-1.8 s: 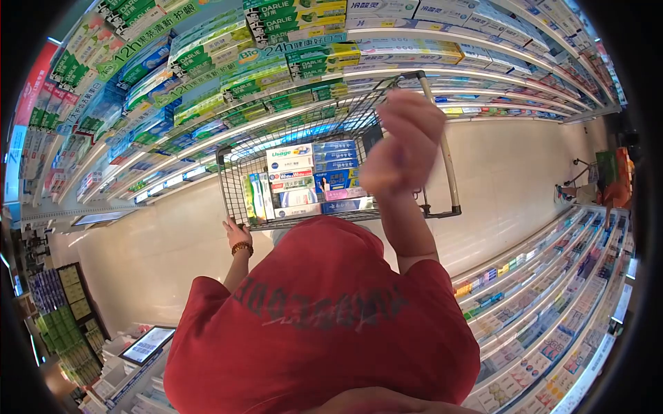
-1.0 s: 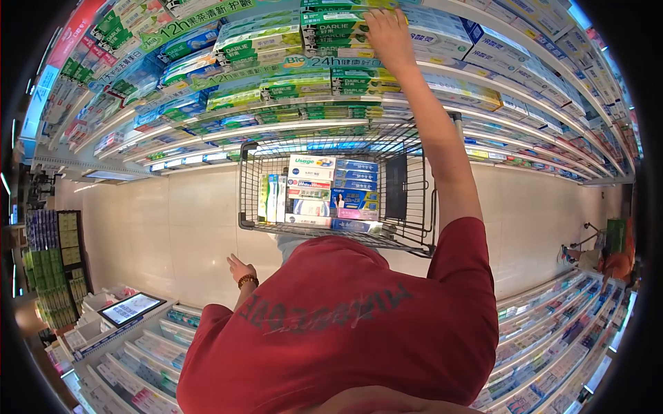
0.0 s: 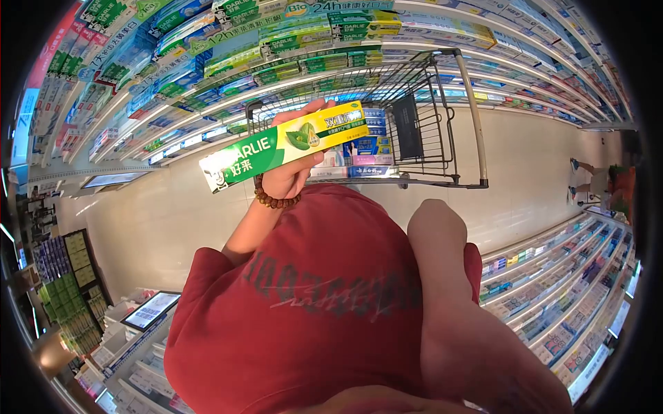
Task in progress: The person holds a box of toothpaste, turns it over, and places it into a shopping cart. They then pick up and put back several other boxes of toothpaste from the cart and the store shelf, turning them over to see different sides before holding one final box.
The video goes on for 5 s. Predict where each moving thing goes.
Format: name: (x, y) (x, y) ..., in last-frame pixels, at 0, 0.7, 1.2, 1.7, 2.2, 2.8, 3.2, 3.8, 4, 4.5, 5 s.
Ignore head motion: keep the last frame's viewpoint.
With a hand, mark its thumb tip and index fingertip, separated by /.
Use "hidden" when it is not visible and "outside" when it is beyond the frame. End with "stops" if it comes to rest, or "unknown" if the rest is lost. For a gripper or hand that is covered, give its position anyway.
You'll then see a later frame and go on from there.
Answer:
green and yellow Darlie toothpaste box: (285, 146) (269, 175) (265, 171) (307, 169) (311, 174) (261, 170) (229, 201) (238, 236) (238, 245) (267, 243) (285, 253)
wire shopping cart: (363, 129) (363, 129) (363, 129) (363, 129) (363, 129) (363, 129) (363, 129) (350, 139) (355, 136) (356, 141) (356, 150)
left hand: (325, 160)/(303, 112) (314, 186)/(291, 138) (310, 181)/(290, 135) (282, 170)/(288, 149) (266, 195)/(257, 159) (292, 219)/(290, 182) (276, 219)/(257, 173) (247, 229)/(256, 212) (246, 238)/(254, 218) (285, 253)/(292, 218) (288, 268)/(303, 241)
right hand: (543, 374)/(591, 370) outside outside (362, 157)/(343, 134) (397, 138)/(351, 149) (280, 189)/(269, 145) (284, 189)/(272, 178) (351, 166)/(360, 155) (363, 186)/(371, 178) stops

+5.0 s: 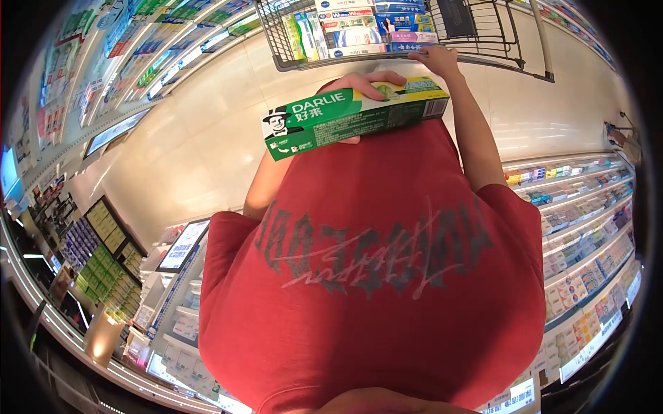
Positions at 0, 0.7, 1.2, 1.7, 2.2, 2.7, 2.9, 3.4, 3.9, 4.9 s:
green and yellow Darlie toothpaste box: (355, 116) (359, 103) (355, 102) (348, 102) (343, 101) (339, 101) (340, 101) (340, 106) (338, 109) (356, 134)
left hand: (358, 144)/(380, 98) (356, 138)/(380, 80) (350, 138)/(375, 78) (345, 137)/(368, 77) unknown

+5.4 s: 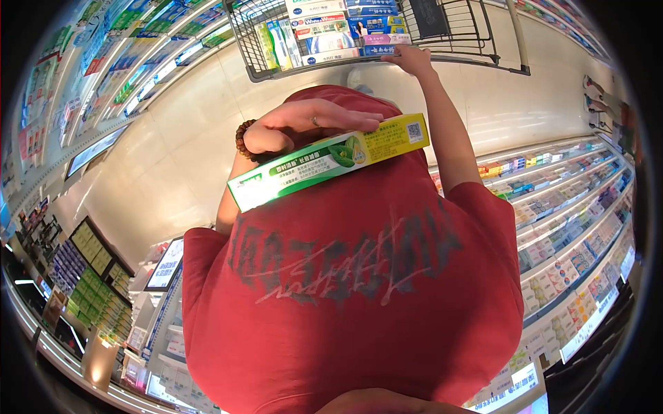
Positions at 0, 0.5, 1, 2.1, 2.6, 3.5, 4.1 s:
green and yellow Darlie toothpaste box: (329, 160) (322, 161) (320, 154) (343, 21) (332, 56) (334, 50) (334, 50)
wire shopping cart: (368, 27) (367, 25) (366, 24) (369, 5) stops
left hand: (274, 148)/(351, 126) (281, 148)/(337, 144) (267, 137)/(326, 138) (277, 73)/(286, 72) (280, 121)/(286, 119) (285, 110)/(279, 103) (287, 135)/(278, 133)
right hand: (382, 60)/(398, 54) (382, 59)/(397, 54) (382, 61)/(398, 56) (360, 31)/(358, 21) (345, 56)/(339, 50) outside unknown

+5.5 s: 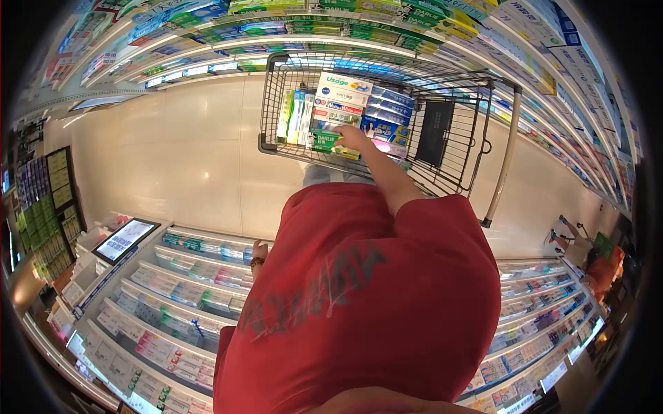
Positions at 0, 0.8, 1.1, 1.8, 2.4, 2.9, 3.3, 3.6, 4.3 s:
wire shopping cart: (383, 122) (383, 122) (383, 122) (379, 133) (390, 158) (414, 163) (438, 163) (454, 156) (483, 145)
left hand: (267, 241)/(259, 238) (271, 241)/(269, 240) (260, 214)/(262, 223) (299, 169)/(287, 155) (315, 192)/(298, 179) (341, 202)/(321, 187) (362, 197)/(344, 182) (381, 188)/(367, 173) (428, 167)/(425, 158)
right hand: (335, 144)/(333, 129) (338, 137)/(337, 132) (383, 155)/(389, 154) (379, 178)/(388, 186) (389, 214)/(395, 210) (416, 219)/(418, 217) (435, 218)/(436, 215) (452, 212)/(451, 209) (486, 201)/(483, 195)

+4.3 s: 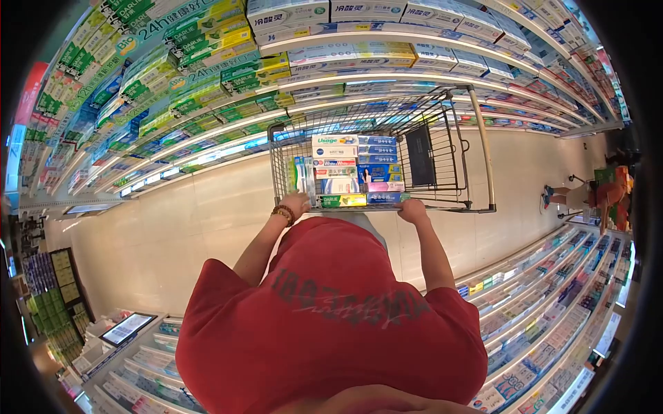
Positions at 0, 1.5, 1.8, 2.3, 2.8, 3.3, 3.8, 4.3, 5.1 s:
colorful illustrated toothpaste box with white sides: hidden (380, 161) (405, 244) (370, 278) (333, 306) (342, 307) (343, 334) (335, 343) (353, 350)
wire shopping cart: (375, 158) (382, 159) (383, 155) (386, 151) (387, 154) (389, 154) (392, 154) (392, 153) (406, 162)
left hand: (310, 205)/(309, 199) (380, 174)/(378, 139) (388, 260)/(383, 214) (382, 290)/(377, 271) (345, 322)/(310, 289) (318, 326)/(336, 281) (358, 330)/(379, 318) (351, 346)/(369, 351) (354, 350)/(382, 319)
right hand: (401, 211)/(396, 207) (407, 205)/(407, 202) (408, 205)/(410, 203) stops

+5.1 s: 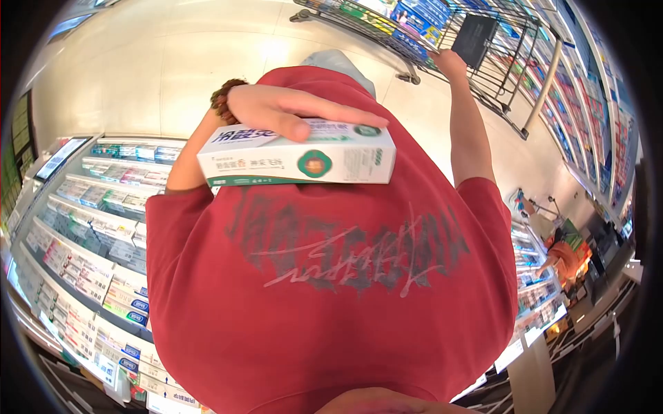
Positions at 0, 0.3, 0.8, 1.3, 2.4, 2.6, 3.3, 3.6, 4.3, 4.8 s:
colorful illustrated toothpaste box with white sides: (297, 155) (300, 157) (308, 162) (317, 167) (313, 161) (316, 157) (324, 84) (314, 74) (285, 69) (319, 129)
left hand: (302, 144)/(376, 123) (309, 131)/(367, 129) unknown

